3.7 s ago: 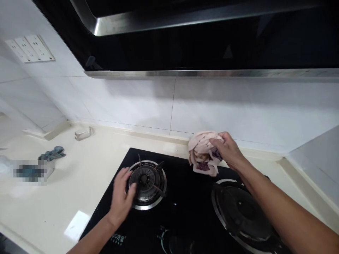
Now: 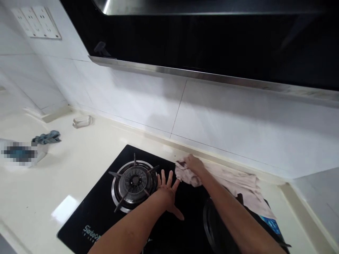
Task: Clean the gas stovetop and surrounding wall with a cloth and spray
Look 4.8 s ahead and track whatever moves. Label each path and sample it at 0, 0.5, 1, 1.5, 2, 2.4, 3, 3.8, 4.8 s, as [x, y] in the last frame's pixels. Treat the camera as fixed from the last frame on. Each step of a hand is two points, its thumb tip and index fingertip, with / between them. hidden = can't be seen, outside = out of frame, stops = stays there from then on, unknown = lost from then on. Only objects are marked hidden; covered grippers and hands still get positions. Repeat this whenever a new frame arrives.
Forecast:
pink cloth with purple print: hidden [191, 160] [227, 178] [242, 182] [260, 186] [245, 179] [203, 162] [216, 166] [224, 170]
left hand: [187, 223]/[179, 178] [183, 218]/[176, 177] [181, 218]/[176, 175] [177, 213]/[176, 175] [179, 215]/[176, 175] [181, 217]/[175, 175] [179, 217]/[174, 175] [185, 219]/[178, 177] [179, 218]/[176, 176]

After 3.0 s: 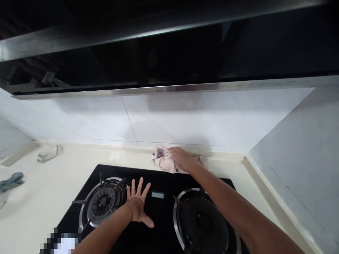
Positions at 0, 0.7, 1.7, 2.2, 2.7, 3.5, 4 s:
pink cloth with purple print: [172, 162] [181, 163] [194, 163] [187, 162] [161, 162] [217, 171] [204, 165]
left hand: [152, 228]/[148, 183] [155, 229]/[151, 185] [153, 228]/[150, 184] [166, 223]/[161, 180] [165, 217]/[165, 183] [164, 223]/[161, 179] [165, 223]/[161, 179]
right hand: [179, 157]/[173, 151] [150, 158]/[147, 154] [220, 160]/[215, 154] [156, 157]/[152, 153] [126, 166]/[115, 163] [175, 171]/[170, 171] [177, 170]/[178, 172]

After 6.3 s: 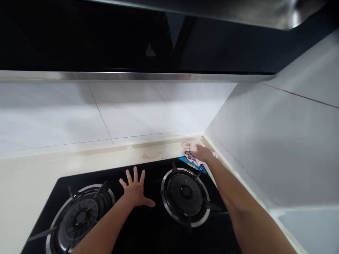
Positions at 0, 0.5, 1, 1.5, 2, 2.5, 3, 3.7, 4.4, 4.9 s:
pink cloth with purple print: [194, 152] [217, 182] [214, 185] [244, 225] [248, 243] outside outside outside outside outside
left hand: [153, 207]/[143, 171] [153, 205]/[143, 170] [152, 202]/[144, 176] outside outside/[232, 244] outside/[218, 241] outside outside outside outside
right hand: [192, 151]/[195, 148] [214, 179]/[218, 177] [214, 183]/[217, 175] [243, 229]/[242, 209] outside/[253, 233] outside/[239, 249] outside/[266, 243] outside/[237, 250] outside outside/[295, 240]

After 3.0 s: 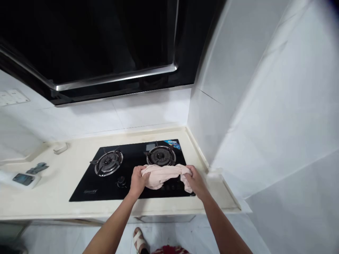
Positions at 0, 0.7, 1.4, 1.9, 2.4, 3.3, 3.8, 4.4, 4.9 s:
pink cloth with purple print: [164, 175] [154, 181] [150, 185] [153, 174] [164, 180] [171, 181] [166, 176] [165, 181] [162, 184]
left hand: [147, 173]/[146, 170] [138, 188]/[135, 187] [138, 192]/[136, 188] [132, 159]/[133, 162] [151, 191]/[147, 193] [160, 184]/[163, 183] [153, 188]/[157, 180] [137, 205]/[144, 199] [135, 193]/[137, 191]
right hand: [187, 174]/[184, 169] [179, 184]/[176, 178] [170, 180]/[165, 173] [183, 161]/[180, 156] [187, 184]/[182, 180] [182, 200]/[180, 192] [174, 190]/[174, 187] [166, 187]/[175, 184] [165, 188]/[172, 186]

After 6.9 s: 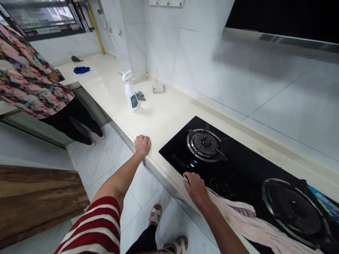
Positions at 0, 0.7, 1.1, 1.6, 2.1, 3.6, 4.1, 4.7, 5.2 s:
pink cloth with purple print: [249, 226] [240, 223] [245, 226] [250, 229] [254, 230] [264, 234] [253, 227] [255, 228] [255, 228]
left hand: [149, 141]/[150, 140] [149, 141]/[150, 141] [149, 141]/[149, 141] [149, 140]/[150, 141] [150, 141]/[150, 141] [149, 140]/[149, 140] [146, 149]/[153, 147] [154, 162]/[163, 165] [146, 163]/[158, 163]
right hand: [186, 179]/[183, 176] [181, 184]/[172, 181] [191, 193]/[180, 189] [187, 181]/[185, 181] [187, 191]/[185, 194] [192, 174]/[191, 178] [193, 170]/[191, 172] stops

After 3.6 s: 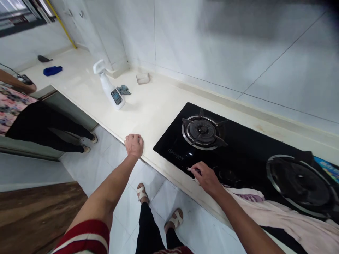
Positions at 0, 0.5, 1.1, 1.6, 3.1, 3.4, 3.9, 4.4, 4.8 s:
pink cloth with purple print: [273, 215] [260, 209] [263, 210] [263, 210] [296, 223] [289, 219] stops
left hand: [140, 138]/[141, 138] [137, 149]/[145, 146] [149, 162]/[159, 163] [140, 165]/[154, 162] [161, 184]/[176, 179] [161, 184]/[176, 175] [162, 188]/[173, 177] [176, 196]/[190, 188] [180, 194]/[192, 185]
right hand: [191, 168]/[191, 172] [192, 163]/[190, 166] [192, 163]/[191, 165] [192, 163]/[191, 166] [228, 180]/[221, 174] [264, 224]/[254, 217] [305, 244]/[289, 232] [304, 252]/[289, 239] outside/[293, 241]

